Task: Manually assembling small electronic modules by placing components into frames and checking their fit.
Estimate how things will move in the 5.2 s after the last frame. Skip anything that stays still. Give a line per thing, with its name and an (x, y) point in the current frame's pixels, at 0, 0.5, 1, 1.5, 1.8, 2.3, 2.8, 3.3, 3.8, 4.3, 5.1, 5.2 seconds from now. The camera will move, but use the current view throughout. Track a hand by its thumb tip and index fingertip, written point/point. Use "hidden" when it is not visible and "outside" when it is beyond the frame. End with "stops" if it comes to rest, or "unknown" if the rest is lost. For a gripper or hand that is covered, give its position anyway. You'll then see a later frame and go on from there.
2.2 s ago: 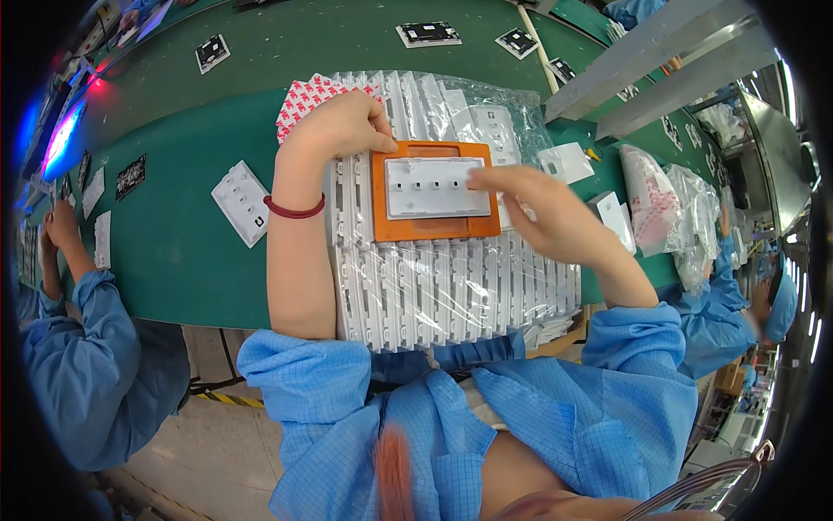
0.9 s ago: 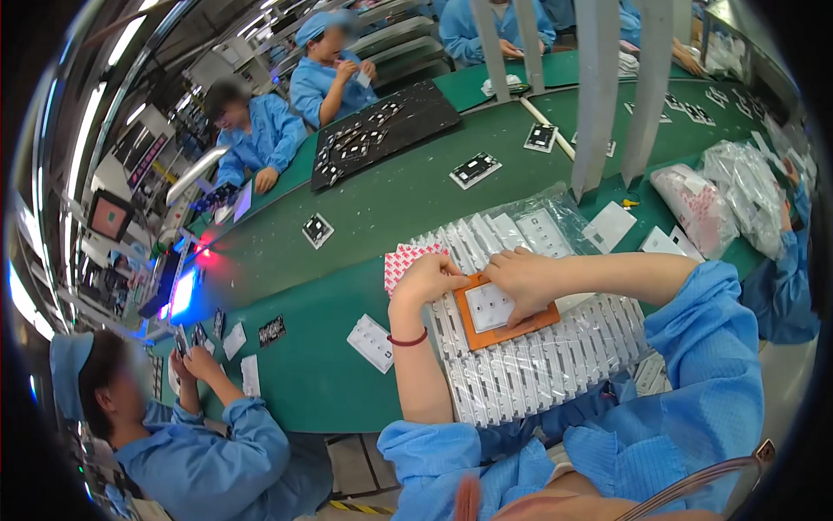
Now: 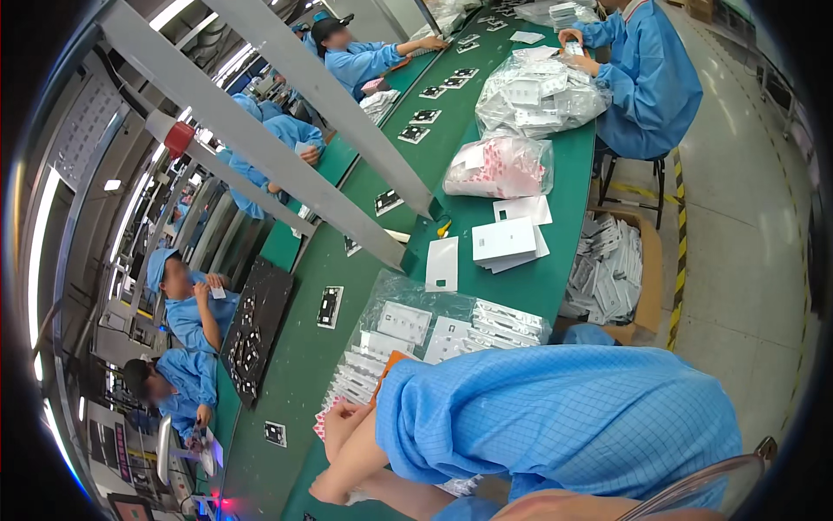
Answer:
red-patterned backing paper: (324, 421) (331, 413) (315, 417) (306, 400) (296, 391) (335, 393) (347, 395) (417, 433) (448, 452) (435, 416) (583, 203) (573, 197)
black adhesive-backed faceplate: (502, 240) (502, 240) (497, 240) (497, 237) (412, 295) (390, 351) (420, 333) (490, 399) (513, 397) (493, 369) (642, 229) (630, 215)
left hand: (371, 407)/(363, 411) (359, 405)/(356, 401) (284, 423)/(268, 411) (289, 414)/(274, 400) (313, 392)/(285, 378) (308, 391)/(292, 375) (332, 392)/(311, 368) (352, 452)/(355, 394) (343, 437)/(411, 389) (353, 384)/(370, 354) (326, 420)/(331, 362) (397, 361)/(388, 333)
right hand: (340, 488)/(327, 481) (350, 511)/(343, 508) (514, 264)/(506, 251) (516, 242)/(513, 240) (426, 293)/(413, 288) (400, 343)/(394, 335) (401, 322)/(400, 331) (443, 426)/(447, 418) (467, 446)/(478, 426) (460, 406)/(461, 408) (587, 214)/(582, 220) (585, 199)/(581, 208)

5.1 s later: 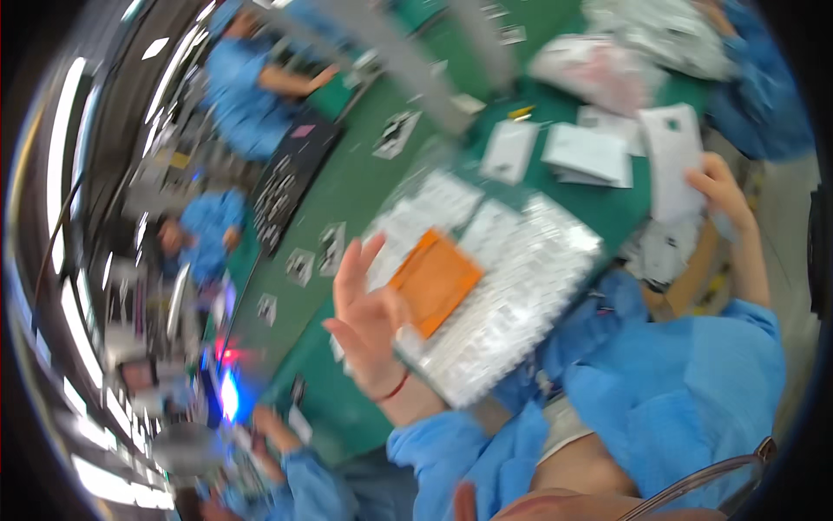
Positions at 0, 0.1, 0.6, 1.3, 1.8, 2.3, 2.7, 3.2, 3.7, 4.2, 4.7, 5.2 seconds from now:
red-patterned backing paper: (674, 159) (660, 144) (639, 119) hidden hidden hidden hidden hidden hidden hidden hidden hidden
black adhesive-backed faceplate: (721, 223) (710, 198) (683, 148) (669, 137) (659, 130) (584, 166) (439, 242) (446, 233) (452, 225) (453, 244) (441, 255) (450, 249)
left hand: (331, 321)/(351, 247) (428, 261)/(424, 223) (614, 108)/(601, 91) (620, 101)/(619, 100) (615, 133)/(608, 124) (570, 210)/(535, 139) (420, 255)/(393, 213) (428, 270)/(430, 256) (431, 250)/(437, 240) (431, 240)/(402, 236) (393, 251)/(396, 248) (426, 257)/(409, 246)
right hand: (675, 173)/(666, 175) (673, 154)/(664, 160) (644, 120)/(635, 124) (577, 88)/(569, 93) (624, 105)/(622, 117) (551, 83)/(532, 83) (465, 283)/(422, 199) (483, 297)/(431, 219) (476, 255)/(440, 191) (477, 247)/(449, 205) (457, 295)/(412, 257) (471, 275)/(427, 204)

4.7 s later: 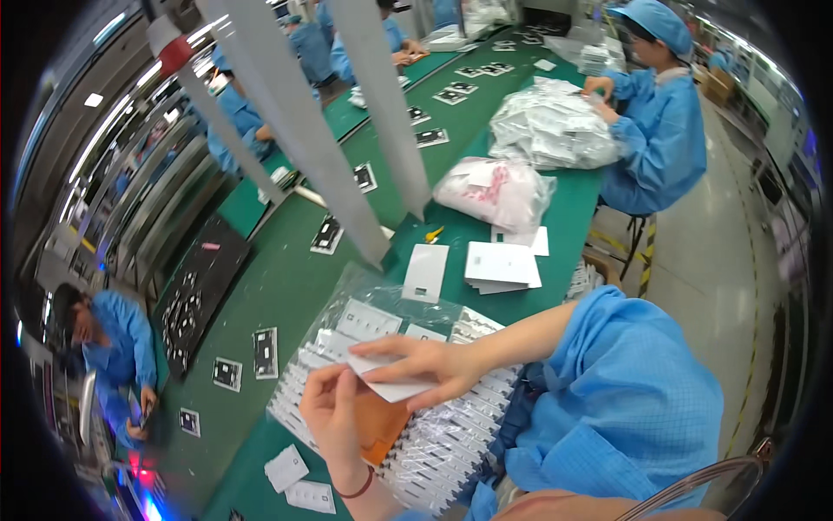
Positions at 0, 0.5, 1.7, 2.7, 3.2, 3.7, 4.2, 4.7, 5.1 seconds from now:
black adhesive-backed faceplate: (393, 374) (403, 368) (566, 252) (412, 344) (358, 406) (374, 393) (376, 392) (373, 401) (377, 403)
translucent protective film: (393, 374) (401, 366) (392, 406) (438, 255) stops
left hand: (342, 374)/(344, 371) (377, 377)/(357, 368) (373, 434)/(367, 415) (345, 350)/(308, 331) (393, 453)/(318, 406) (402, 451)/(323, 414) (402, 447)/(326, 407) stops
right hand: (415, 410)/(366, 378) (432, 390)/(373, 324) (619, 272)/(570, 162) (437, 359)/(396, 293) (384, 411)/(336, 368) (404, 395)/(353, 355) (404, 389)/(352, 355) (404, 393)/(341, 386) (408, 389)/(338, 381)

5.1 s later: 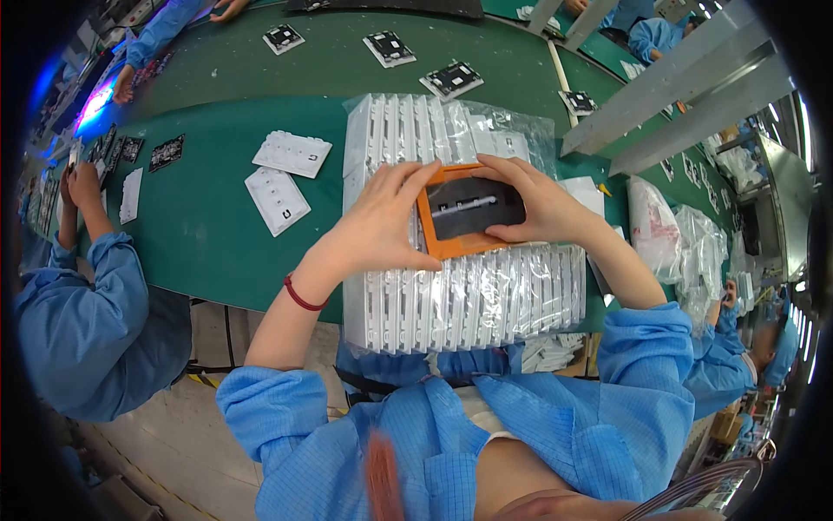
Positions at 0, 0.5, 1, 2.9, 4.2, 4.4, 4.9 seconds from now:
white plastic module frame: (510, 145) (510, 145) (510, 145) (538, 162) (501, 126) (505, 138) (498, 143)
left hand: (432, 263)/(435, 162) (428, 259)/(434, 161) (418, 263)/(420, 194) (480, 163)/(467, 130) (472, 141)/(471, 68) (468, 167)/(477, 80) (463, 166)/(453, 95)
right hand: (497, 230)/(482, 155) (500, 237)/(487, 148) (529, 189)/(534, 188) (553, 158)/(555, 149) (543, 138)/(535, 108) (549, 145)/(536, 115) (548, 137)/(526, 117)

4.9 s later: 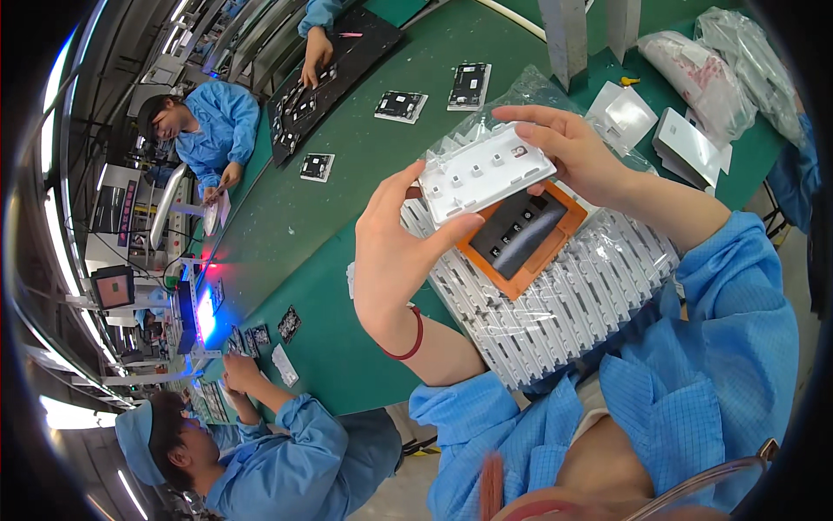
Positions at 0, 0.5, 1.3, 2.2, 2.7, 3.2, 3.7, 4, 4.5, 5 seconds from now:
white plastic module frame: (487, 172) (488, 173) (524, 214) (524, 227) (525, 233) (517, 232) (515, 226) (518, 237) (505, 233) (498, 235)
left hand: (473, 223)/(419, 172) (472, 225)/(421, 170) (482, 211)/(476, 205) (486, 215)/(476, 217) (486, 220)/(475, 221) (482, 218)/(470, 220) (475, 213)/(464, 214) (488, 216)/(477, 213) (481, 209)/(468, 211) (474, 207)/(462, 206)
right hand: (519, 126)/(493, 117) (522, 136)/(499, 119) (533, 194)/(521, 162) (529, 212)/(522, 177) (540, 183)/(523, 142) (564, 235)/(534, 231) (556, 142)/(522, 135) (530, 269)/(485, 222) (528, 258)/(486, 213) (528, 238)/(510, 221)

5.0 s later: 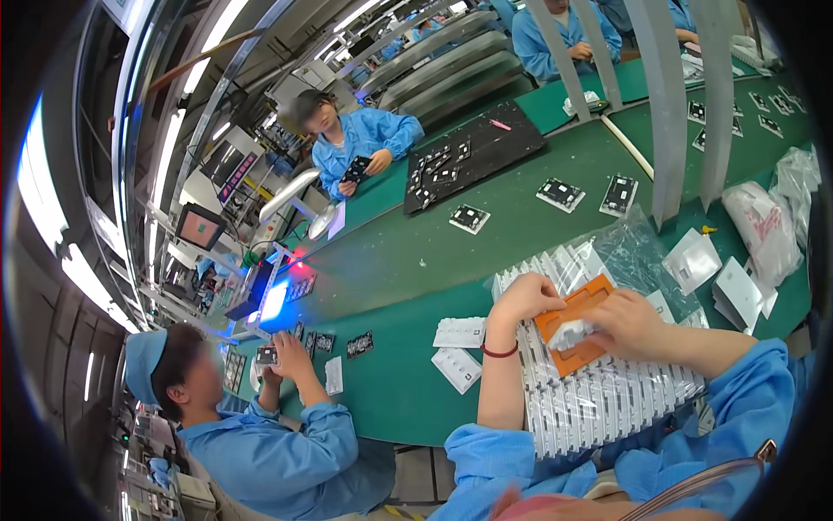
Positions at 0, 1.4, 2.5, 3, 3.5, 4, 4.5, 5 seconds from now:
white plastic module frame: (573, 333) (585, 294) (427, 383) stops
black adhesive-backed faceplate: (738, 293) (738, 293) (738, 293) (738, 293) (738, 293) (732, 295) (752, 230) (603, 295)
left hand: (562, 307)/(553, 304) (565, 259)/(566, 248) (615, 230)/(605, 209) (563, 287)/(560, 267) (550, 284)/(543, 261) (562, 282)/(550, 262) (583, 262)/(578, 239) (604, 278)/(601, 276)
right hand: (596, 339)/(589, 320) (607, 300)/(597, 275) (616, 292)/(616, 271) (605, 310)/(598, 296) (753, 263)/(750, 252) (741, 299)/(748, 290) (748, 248)/(747, 237) (619, 303)/(603, 287)

